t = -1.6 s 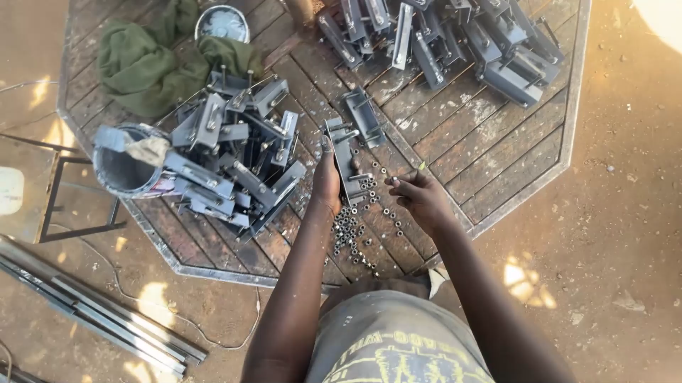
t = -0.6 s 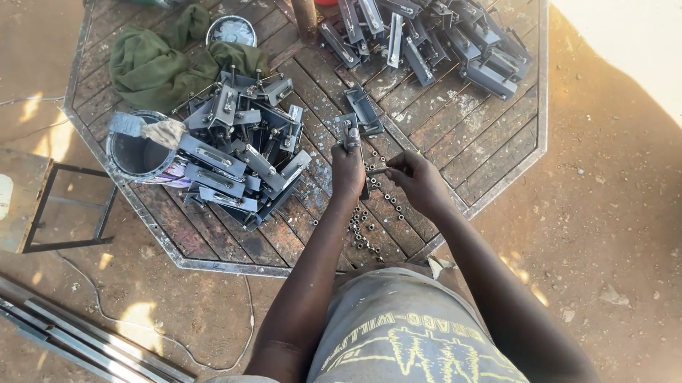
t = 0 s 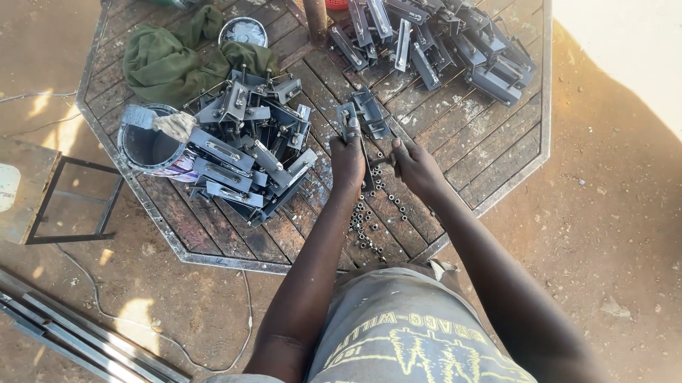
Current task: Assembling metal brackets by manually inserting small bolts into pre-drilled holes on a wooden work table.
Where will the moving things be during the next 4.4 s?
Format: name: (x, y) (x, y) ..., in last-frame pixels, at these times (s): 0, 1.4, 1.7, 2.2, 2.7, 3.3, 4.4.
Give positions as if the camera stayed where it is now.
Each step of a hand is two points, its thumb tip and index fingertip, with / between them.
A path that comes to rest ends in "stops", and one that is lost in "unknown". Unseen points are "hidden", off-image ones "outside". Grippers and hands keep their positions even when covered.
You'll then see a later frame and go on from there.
left hand: (349, 125)/(348, 139) (350, 129)/(353, 143) (354, 125)/(355, 140) (349, 130)/(363, 138) (353, 136)/(368, 142) (348, 141)/(364, 149) (344, 141)/(355, 145)
right hand: (395, 141)/(392, 165) (389, 172)/(390, 159) (388, 171)/(390, 161) (409, 180)/(406, 170) (410, 186)/(405, 172) (389, 187)/(388, 177) (385, 180)/(384, 189)

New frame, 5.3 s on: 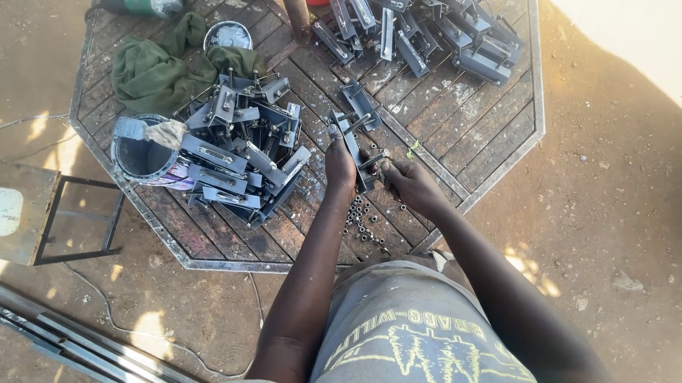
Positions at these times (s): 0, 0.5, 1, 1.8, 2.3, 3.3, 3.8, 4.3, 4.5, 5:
grey metal bracket with bolts: (352, 151) (348, 149) (354, 152) (361, 158) (363, 160) (368, 158) (365, 156) (366, 153) (367, 152) (360, 161)
small steel nut: (385, 153) (381, 150) (387, 161) (394, 172) (395, 175) (397, 179) (395, 176) (394, 173) (394, 173) (388, 176)
small steel nut: hidden hidden hidden (399, 133) (393, 133) (400, 137) (394, 136) (393, 133) (395, 135) (385, 142)
left hand: (339, 137)/(351, 139) (337, 136)/(352, 136) (341, 134)/(354, 139) (354, 141)/(364, 147) (353, 142)/(363, 146) (360, 137)/(370, 150) (355, 136)/(367, 148) (357, 135)/(367, 146) (361, 134)/(369, 147) (355, 143)/(362, 157)
right hand: (382, 162)/(383, 185) (375, 178)/(382, 175) (408, 174)/(408, 158) (402, 138)/(401, 129) (393, 141)/(393, 129) (403, 120)/(395, 139) (392, 139)/(396, 138) (386, 141)/(403, 122) (407, 121)/(405, 146) (397, 195)/(404, 188)

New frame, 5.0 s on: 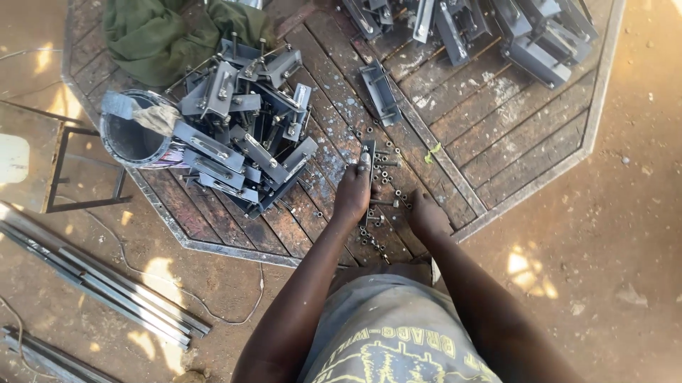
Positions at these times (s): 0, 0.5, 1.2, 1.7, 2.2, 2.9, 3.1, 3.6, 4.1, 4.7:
grey metal bracket with bolts: (368, 181) (374, 176) (373, 178) (387, 185) (395, 188) (394, 188) (396, 191) (388, 189) (379, 187) (261, 36)
small steel nut: (396, 203) (403, 199) (391, 210) (405, 222) (413, 229) (405, 225) (405, 233) (399, 224) (388, 221) hidden
small steel nut: (400, 163) (404, 158) (389, 162) (412, 172) (424, 179) (414, 175) (418, 184) (408, 176) (397, 173) hidden
left hand: (364, 161)/(371, 174) (369, 157)/(378, 167) (365, 157)/(388, 174) (386, 169)/(405, 180) (382, 167)/(410, 187) (383, 171)/(401, 184) (381, 173)/(407, 192) (377, 168)/(394, 185) (370, 170)/(388, 184) (260, 47)/(243, 35)
right hand: (406, 209)/(415, 203) (416, 201)/(418, 201) (431, 161)/(437, 156) (412, 159)/(414, 143) (428, 155)/(419, 163) (415, 161)/(416, 164) (428, 149)/(416, 182) (399, 167)/(406, 162) (397, 148)/(393, 179) (395, 148)/(394, 157)

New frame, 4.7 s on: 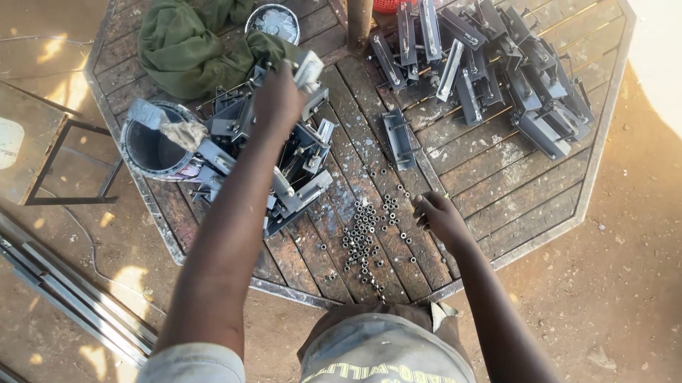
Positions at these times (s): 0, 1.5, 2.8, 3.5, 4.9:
grey metal bracket with bolts: (303, 77) (272, 90) stops
grey metal bracket with bolts: (399, 139) (366, 177) (364, 216) (377, 223) (382, 233)
left hand: (305, 89)/(291, 75) (378, 147)/(379, 156) (354, 189)/(381, 201) (355, 205)/(376, 218) (376, 220)/(399, 241)
right hand: (417, 199)/(414, 208) (413, 163)/(414, 159) (417, 209)/(414, 202) (424, 230)/(424, 226) (419, 242)/(419, 238)

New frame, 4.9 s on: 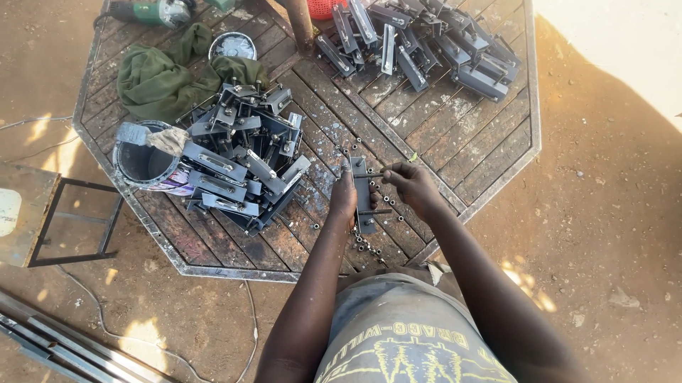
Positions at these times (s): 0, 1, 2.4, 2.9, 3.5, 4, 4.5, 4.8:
grey metal bracket with bolts: (361, 195) (361, 195) (352, 188) (355, 191) (355, 195) (348, 199) (343, 199) (342, 191)
small steel nut: hidden hidden (385, 190) (384, 191) (386, 196) (377, 195) (372, 206) (371, 198)
left hand: (346, 168)/(370, 182) (350, 168)/(372, 181) (327, 174)/(340, 178) (330, 175)/(344, 179) (325, 181)/(346, 184) (327, 181)/(337, 187) (320, 185)/(339, 189) (324, 175)/(347, 181)
right hand: (384, 172)/(385, 173) (377, 175)/(380, 176) (385, 191)/(379, 181) (381, 188)/(384, 199) (383, 184)/(382, 191) (375, 190)/(378, 199) (395, 216)/(399, 209) (393, 201)/(397, 193)

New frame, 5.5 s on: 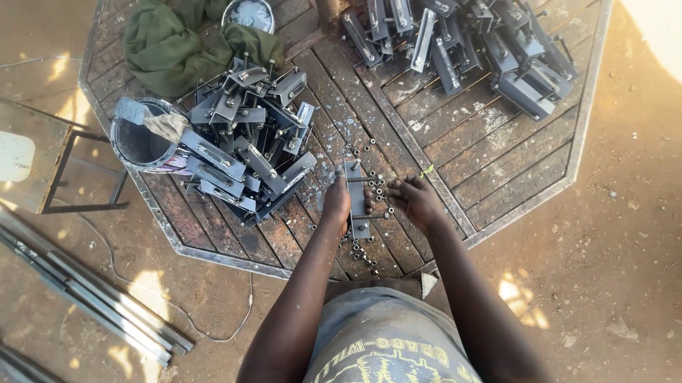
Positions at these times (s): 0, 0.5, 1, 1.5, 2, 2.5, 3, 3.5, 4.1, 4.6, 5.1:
grey metal bracket with bolts: (357, 200) (367, 215) (369, 224) (379, 227) (377, 227) (379, 225) (366, 211) (356, 209) stops
small steel nut: (390, 211) (393, 244) (396, 252) (397, 260) (396, 260) (395, 259) (395, 229) (383, 225) hidden hidden hidden
left hand: (340, 173)/(365, 185) (368, 187)/(377, 201) (370, 197)/(380, 204) (380, 203)/(385, 210) (383, 204)/(389, 211) (386, 201)/(392, 211) (356, 188)/(374, 199) (340, 183)/(362, 193) (339, 184)/(357, 195) (346, 183)/(361, 194) (348, 187)/(363, 198)
right hand: (397, 184)/(398, 179) (388, 192)/(390, 180) (395, 203)/(396, 190) (405, 195)/(409, 205) (399, 206)/(416, 196) (405, 195)/(411, 207) (418, 220)/(416, 201) (395, 214)/(394, 207) (371, 242)/(372, 234) (367, 247)/(365, 242) (367, 249)/(372, 242)

